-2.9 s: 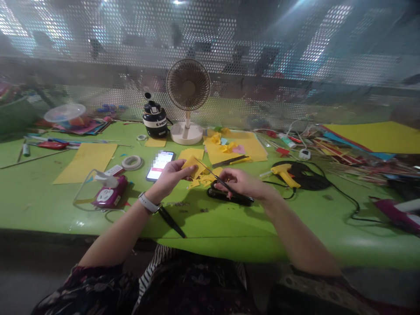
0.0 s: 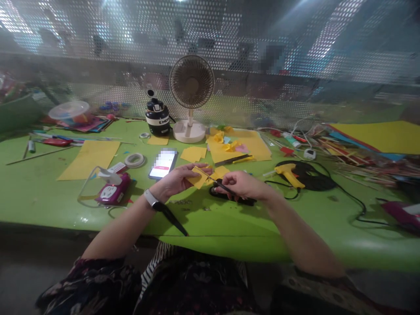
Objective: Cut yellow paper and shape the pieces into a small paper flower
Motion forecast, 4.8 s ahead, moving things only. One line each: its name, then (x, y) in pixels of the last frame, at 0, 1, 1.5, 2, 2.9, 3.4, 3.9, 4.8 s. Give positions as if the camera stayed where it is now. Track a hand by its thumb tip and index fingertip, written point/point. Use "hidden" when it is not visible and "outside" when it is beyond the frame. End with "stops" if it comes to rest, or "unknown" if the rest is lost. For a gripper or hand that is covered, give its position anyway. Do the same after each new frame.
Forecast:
black-handled scissors: hidden hidden (249, 168) (263, 161) stops
thin yellow paper strip: hidden hidden (195, 173) (196, 169) (194, 159) (196, 167) (206, 177) (210, 173)
blue pen-like quilling tool: hidden hidden (244, 177) (244, 177) (240, 176) (244, 169) (224, 182) (230, 172)
left hand: (200, 174)/(207, 165) (194, 163)/(197, 162) (197, 176)/(198, 173) (196, 171)/(196, 169) (190, 158)/(192, 156) (198, 164)/(197, 165) (207, 173)/(203, 178) (209, 175)/(207, 176)
right hand: (211, 194)/(225, 190) (217, 192)/(226, 189) (236, 170)/(246, 172) (251, 159)/(256, 168) (246, 179)/(241, 177) (240, 164)/(240, 167) (208, 184)/(212, 186) (213, 173)/(216, 176)

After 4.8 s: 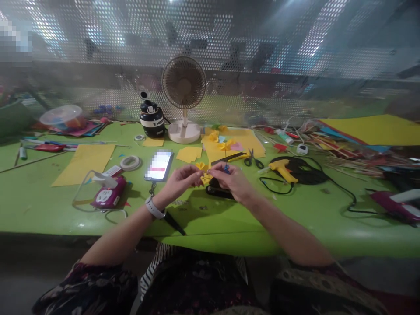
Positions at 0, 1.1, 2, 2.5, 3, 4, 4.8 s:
blue pen-like quilling tool: (224, 170) (222, 172) (213, 171) (216, 174) (216, 176) stops
right hand: (207, 172)/(211, 174) (208, 168)/(211, 171) (209, 172)/(208, 173) (207, 175)/(207, 176) (207, 175)/(205, 177) (205, 177)/(203, 175) (205, 178)/(200, 174)

